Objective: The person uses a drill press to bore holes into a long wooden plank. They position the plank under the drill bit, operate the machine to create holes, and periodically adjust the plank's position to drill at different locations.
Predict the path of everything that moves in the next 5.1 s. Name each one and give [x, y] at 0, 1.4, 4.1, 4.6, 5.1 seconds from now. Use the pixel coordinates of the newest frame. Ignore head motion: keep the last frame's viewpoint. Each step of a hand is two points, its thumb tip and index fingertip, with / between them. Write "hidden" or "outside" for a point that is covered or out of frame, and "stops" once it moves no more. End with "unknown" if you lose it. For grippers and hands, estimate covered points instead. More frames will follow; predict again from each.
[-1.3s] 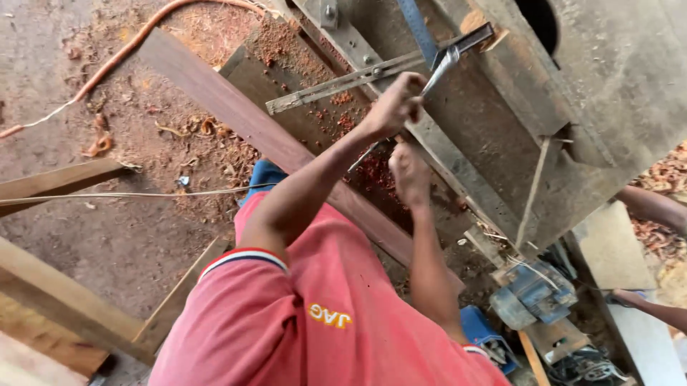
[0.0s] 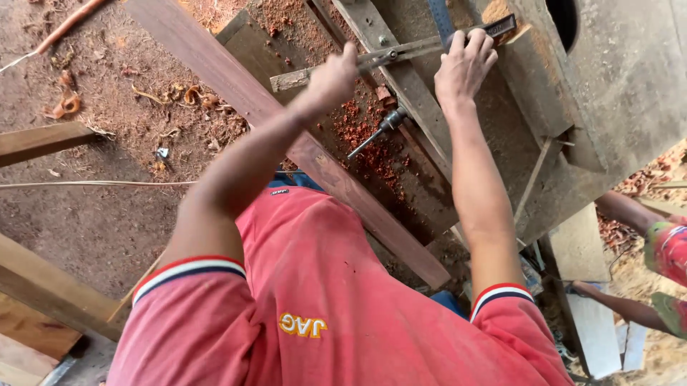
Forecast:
dark metal try square: [445, 27] outside outside outside outside
wooden saw fence with slotted arm: [521, 48] [495, 37] [506, 64] [456, 45] [490, 35]
small metal chuck key: hidden [267, 63] outside hidden hidden
left hand: [355, 68]/[357, 72] [287, 95]/[274, 96] [356, 14]/[344, 29] [386, 37]/[388, 33] [439, 24]/[439, 18]
right hand: [444, 55]/[457, 39] [513, 89]/[527, 130] [545, 124]/[555, 140] [496, 111]/[494, 115] [504, 107]/[535, 124]

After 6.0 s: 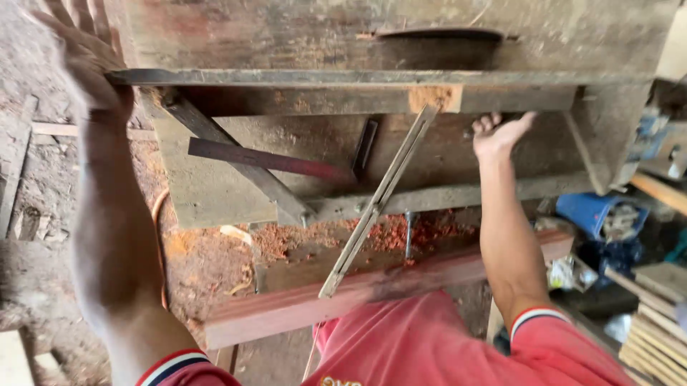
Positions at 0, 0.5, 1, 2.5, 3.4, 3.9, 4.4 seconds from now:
silver wrench: [470, 132] [484, 121] [487, 170] [381, 170] [529, 124] [533, 106] [527, 101]
wooden saw fence with slotted arm: [413, 93] [419, 88] hidden hidden [426, 78] [446, 72] [471, 47]
left hand: [31, 25]/outside [62, 49]/[54, 14] unknown
right hand: [539, 110]/[512, 114] [556, 102]/[549, 96] [487, 177]/[487, 157] [365, 195]/[374, 195] [510, 105]/[524, 118] [525, 86]/[517, 103] [530, 59]/[527, 79]

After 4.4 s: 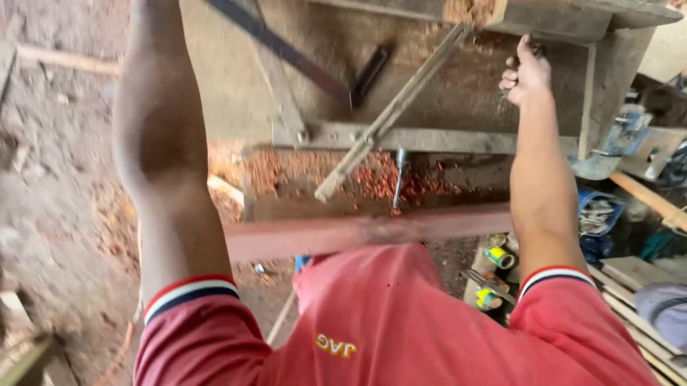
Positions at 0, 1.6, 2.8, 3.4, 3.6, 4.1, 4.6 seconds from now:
long reddish wooden plank: [392, 229] [392, 229] [392, 229] [371, 233] [375, 231] [377, 223] [380, 224]
wooden saw fence with slotted arm: [467, 11] [459, 27] hidden hidden hidden hidden hidden
right hand: [523, 32]/[519, 52] [421, 278]/[422, 266] [428, 291]/[430, 285] [436, 240]/[453, 214] [436, 230]/[452, 217] [457, 225]/[453, 214] [450, 228]/[453, 214]

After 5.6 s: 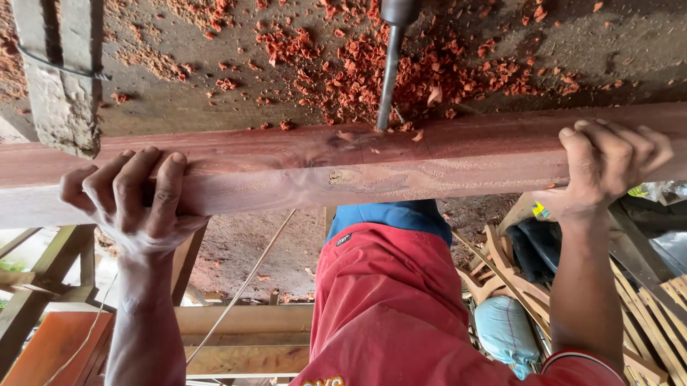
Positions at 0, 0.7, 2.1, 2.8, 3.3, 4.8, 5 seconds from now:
long reddish wooden plank: [349, 164] [350, 154] [347, 181] [348, 171] stops
left hand: [167, 174]/[178, 156] [160, 165]/[168, 140] [143, 191]/[151, 175] [154, 183]/[134, 155] [149, 181]/[129, 157] [156, 183]/[151, 162] [147, 180]/[152, 159]
right hand: [560, 168]/[563, 131] [570, 157]/[571, 122] [513, 176]/[533, 152] [499, 188]/[545, 136] [510, 165]/[541, 140] [526, 155]/[550, 139] [529, 152]/[551, 139]

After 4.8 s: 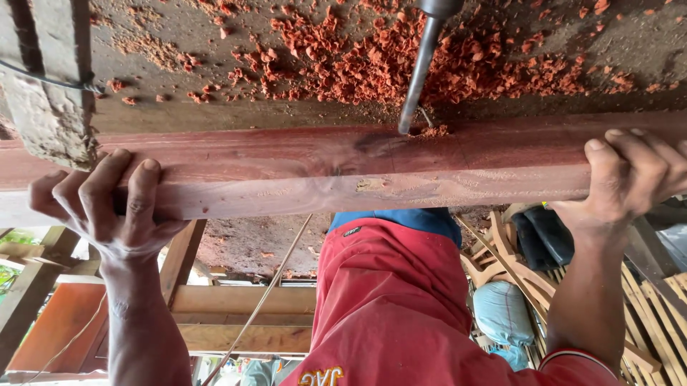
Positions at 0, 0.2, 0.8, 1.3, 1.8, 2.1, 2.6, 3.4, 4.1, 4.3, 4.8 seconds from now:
long reddish wooden plank: [360, 169] [361, 171] [363, 166] [364, 159] [365, 152] [362, 182] [358, 172] [355, 158] [354, 163] [355, 173] [356, 162]
left hand: [157, 190]/[151, 165] [148, 187]/[152, 163] [159, 185]/[147, 158] [134, 172]/[138, 151] [136, 173]/[126, 140] [165, 182]/[148, 160] [151, 180]/[143, 158] [126, 179]/[128, 146] [123, 180]/[131, 144] [134, 179]/[148, 163] [124, 175]/[140, 151]
right hand: [563, 165]/[591, 148] [566, 161]/[592, 148] [567, 159]/[598, 144] [585, 157]/[606, 136] [600, 144]/[613, 121] [561, 179]/[582, 151] [553, 168]/[578, 152] [561, 157]/[590, 141] [570, 175]/[589, 134] [571, 171]/[579, 143] [575, 157]/[589, 139]

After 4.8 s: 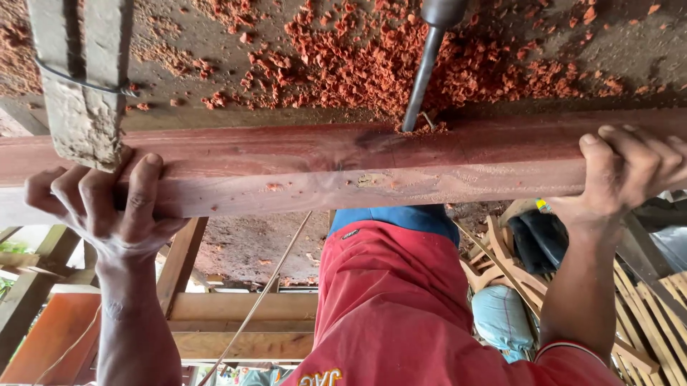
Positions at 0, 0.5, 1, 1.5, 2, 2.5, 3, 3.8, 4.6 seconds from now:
long reddish wooden plank: [363, 167] [362, 162] [362, 166] [352, 170] [348, 171] [344, 160] [347, 166] stops
left hand: [138, 182]/[154, 158] [133, 173]/[149, 148] [134, 160]/[148, 148] [144, 176]/[137, 158] [135, 169]/[132, 157] [102, 180]/[106, 148] [136, 182]/[111, 152] [122, 205]/[94, 158] [125, 166]/[104, 151]
right hand: [571, 160]/[584, 143] [593, 161]/[592, 136] [588, 168]/[585, 132] [565, 165]/[557, 142] [546, 175]/[547, 151] [575, 152]/[564, 128] [540, 175]/[546, 148] [496, 199]/[534, 166] [527, 179]/[537, 159]

